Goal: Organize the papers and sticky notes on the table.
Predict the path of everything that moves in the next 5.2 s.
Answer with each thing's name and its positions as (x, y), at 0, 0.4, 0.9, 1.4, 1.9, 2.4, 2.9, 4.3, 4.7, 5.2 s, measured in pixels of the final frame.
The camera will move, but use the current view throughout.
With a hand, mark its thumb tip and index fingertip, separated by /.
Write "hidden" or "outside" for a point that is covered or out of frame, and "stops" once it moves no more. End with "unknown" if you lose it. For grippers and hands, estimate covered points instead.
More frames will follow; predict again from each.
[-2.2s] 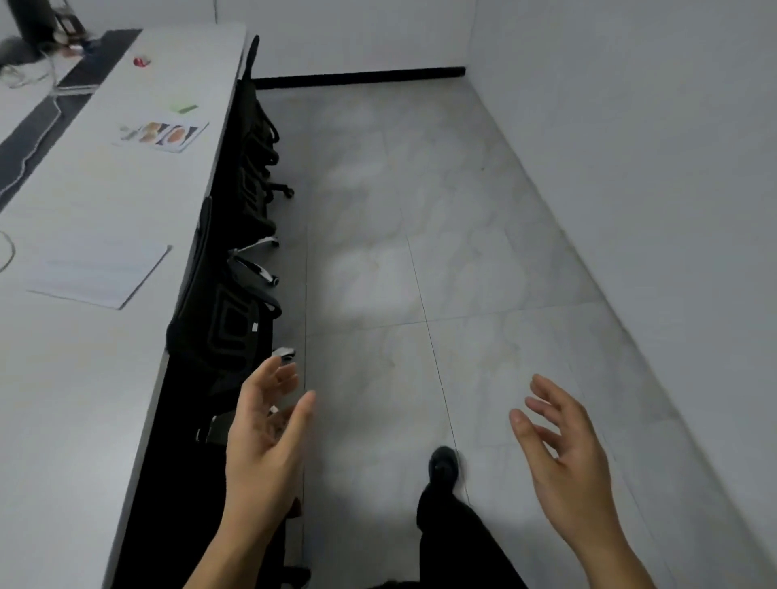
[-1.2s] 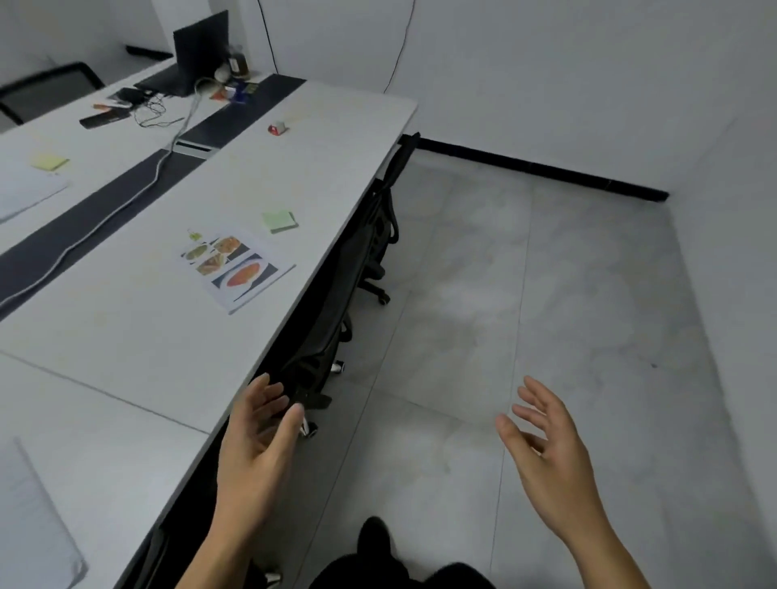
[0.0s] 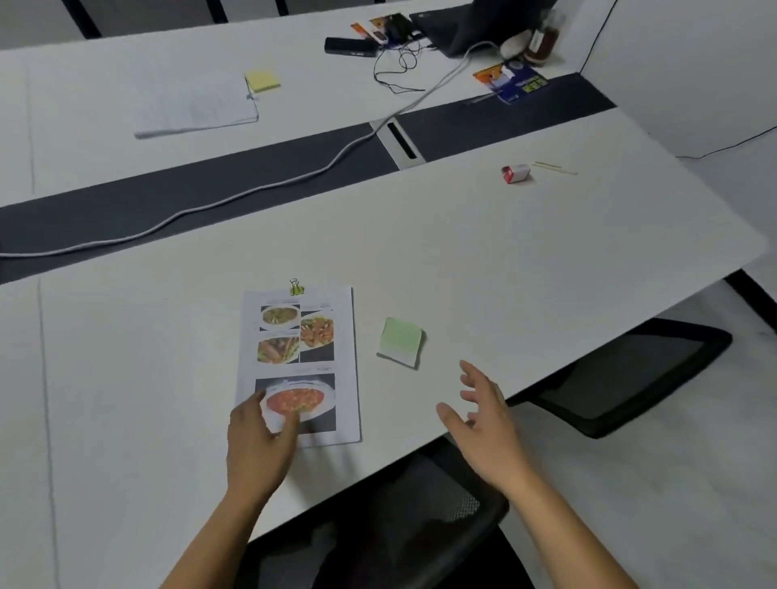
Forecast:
clipped food picture printout: (300, 364) (304, 366) (325, 395) (340, 428) (467, 314) (711, 270) (732, 205) (630, 254) (647, 264) (637, 265)
green sticky note pad: (401, 341) (397, 340) (410, 372) (418, 409) (655, 413) outside outside (691, 188) (637, 194) (630, 191)
left hand: (292, 411)/(270, 388) (307, 399)/(250, 390) (320, 423)/(250, 425) (316, 449)/(318, 434) (481, 368)/(477, 346) outside/(764, 304) outside (686, 248)/(651, 245) (704, 253)/(664, 256) (683, 262)/(644, 262)
right hand: (440, 406)/(460, 360) (404, 337)/(416, 311) (401, 380)/(422, 354) (424, 411)/(424, 394) (677, 427)/(699, 412) outside outside (716, 174)/(703, 163) (667, 184)/(653, 172) (663, 208)/(640, 190)

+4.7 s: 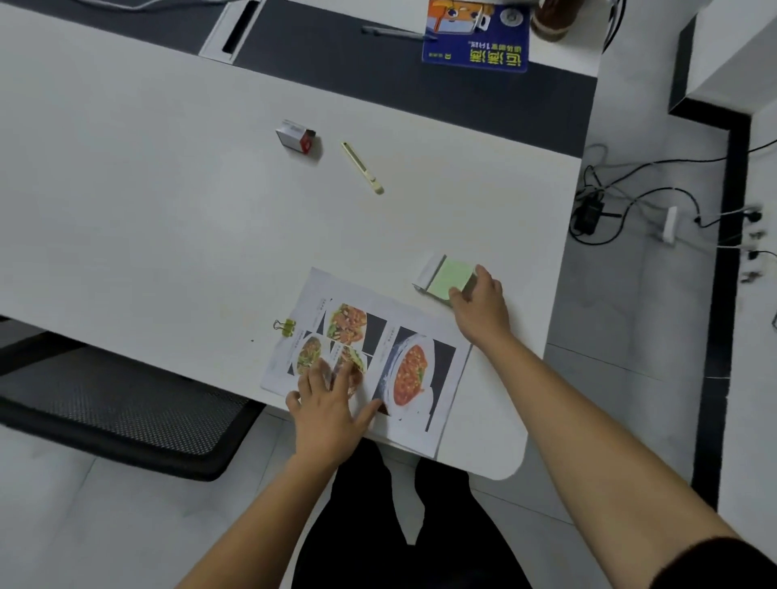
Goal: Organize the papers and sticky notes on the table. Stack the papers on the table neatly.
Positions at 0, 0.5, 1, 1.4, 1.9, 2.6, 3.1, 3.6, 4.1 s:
left hand: (378, 396)/(345, 360) (350, 383)/(319, 345) (359, 385)/(329, 345) (312, 352)/(286, 326) outside outside outside outside outside
right hand: (453, 288)/(477, 265) (419, 311)/(430, 271) (422, 319)/(428, 274) (444, 305)/(449, 280) (378, 451)/(379, 407) outside outside outside outside

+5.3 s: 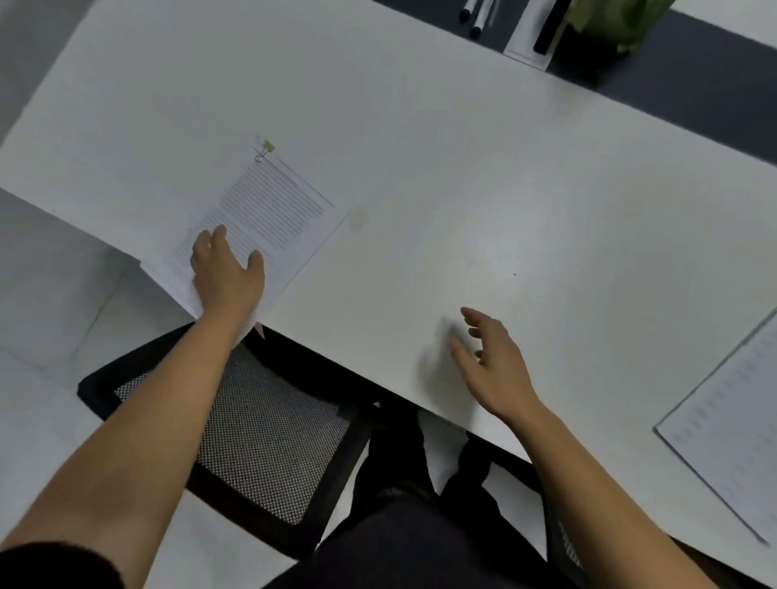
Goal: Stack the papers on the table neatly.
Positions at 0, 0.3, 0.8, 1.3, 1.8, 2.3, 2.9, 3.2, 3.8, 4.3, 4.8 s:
printed text document with yellow clip: (249, 237) (264, 237) (442, 312) (520, 348) (586, 385) outside outside hidden hidden hidden hidden
handwritten word list with paperclip: (732, 425) (732, 425) (732, 425) (719, 410) outside outside hidden hidden hidden hidden hidden
left hand: (257, 251)/(217, 228) (271, 236)/(200, 191) (460, 310)/(399, 282) (497, 367)/(482, 331) (553, 384)/(569, 341) outside unknown
right hand: (455, 340)/(466, 307) (426, 321)/(439, 292) (630, 384)/(679, 382) (696, 469)/(747, 514) outside outside outside unknown

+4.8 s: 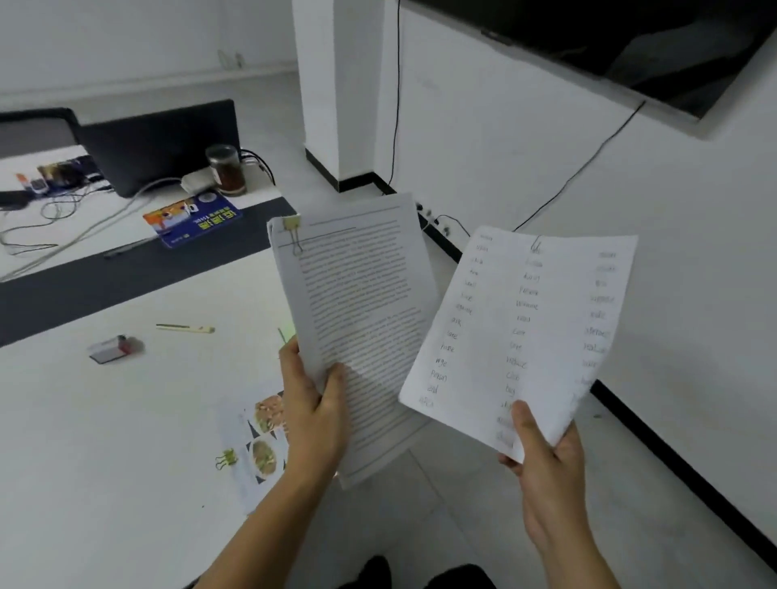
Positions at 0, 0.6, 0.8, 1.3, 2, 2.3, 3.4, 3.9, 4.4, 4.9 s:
printed text document with yellow clip: (358, 328) (289, 400) (294, 430) hidden hidden hidden hidden hidden hidden hidden
handwritten word list with paperclip: (522, 334) (337, 283) (329, 328) (307, 408) (314, 401) (307, 401) (320, 397) hidden hidden hidden
left hand: (341, 363)/(315, 334) (319, 420)/(288, 435) (343, 447)/(338, 450) (281, 524)/(272, 548) (255, 473)/(236, 476) (262, 470)/(228, 484) outside unknown
right hand: (518, 406)/(529, 393) (373, 306)/(370, 298) (363, 336)/(355, 328) (335, 374)/(326, 358) (357, 381)/(358, 371) (360, 383)/(354, 352) (282, 485)/(259, 507) unknown

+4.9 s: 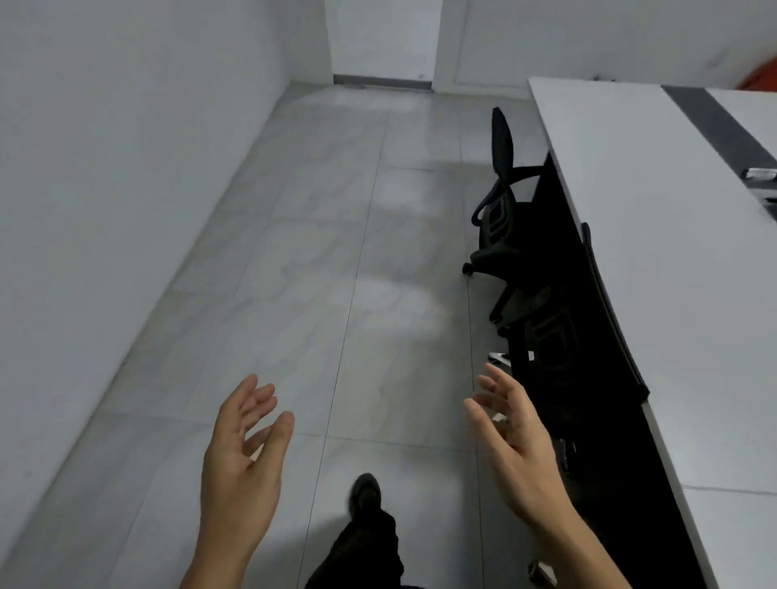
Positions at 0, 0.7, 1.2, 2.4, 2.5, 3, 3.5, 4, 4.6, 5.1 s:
left hand: (286, 417)/(260, 375) (412, 50)/(405, 33) (432, 10)/outside outside outside outside outside outside outside outside
right hand: (472, 407)/(487, 365) (490, 74)/(500, 72) (491, 18)/(499, 19) outside outside outside outside outside outside outside

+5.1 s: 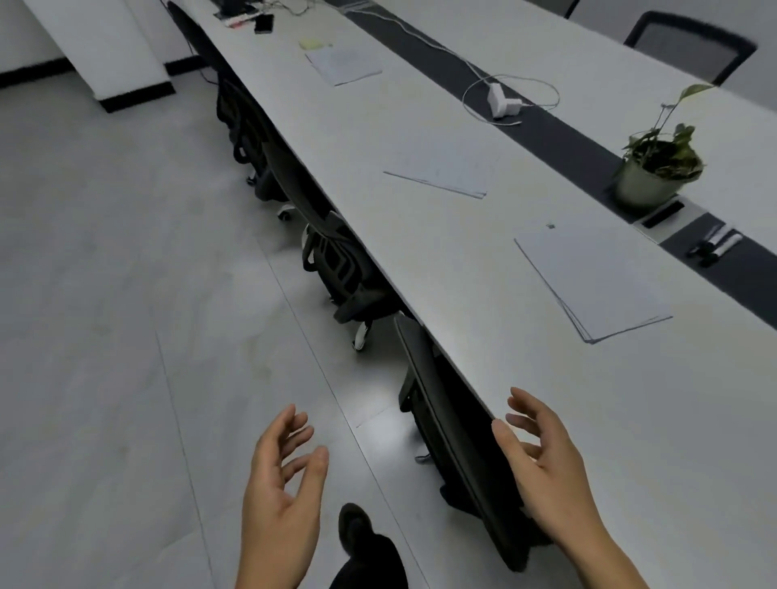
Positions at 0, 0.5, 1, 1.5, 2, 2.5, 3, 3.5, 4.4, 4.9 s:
handwritten word list with paperclip: (439, 168) (439, 168) (439, 168) (439, 168) (440, 166) (411, 198) (408, 197) (387, 208) (315, 98) (71, 83)
blank papers with blue clip: (591, 277) (591, 277) (591, 277) (555, 255) (523, 242) (518, 241) (497, 229) (467, 233) (436, 149) (213, 78)
left hand: (318, 453)/(298, 409) (391, 226)/(394, 189) (432, 169)/(440, 150) (437, 124)/(445, 113) (451, 159)/(448, 145) (407, 186)/(437, 173) (389, 196)/(344, 182) (368, 214)/(345, 207) (287, 131)/(283, 90) (51, 116)/(8, 73)
right hand: (500, 425)/(511, 390) (528, 308)/(554, 291) (531, 235)/(552, 229) (554, 265)/(580, 290) (511, 258)/(534, 278) (515, 246)/(559, 262) (490, 245)/(537, 260) (452, 247)/(503, 272) (441, 182)/(442, 181) (228, 93)/(228, 93)

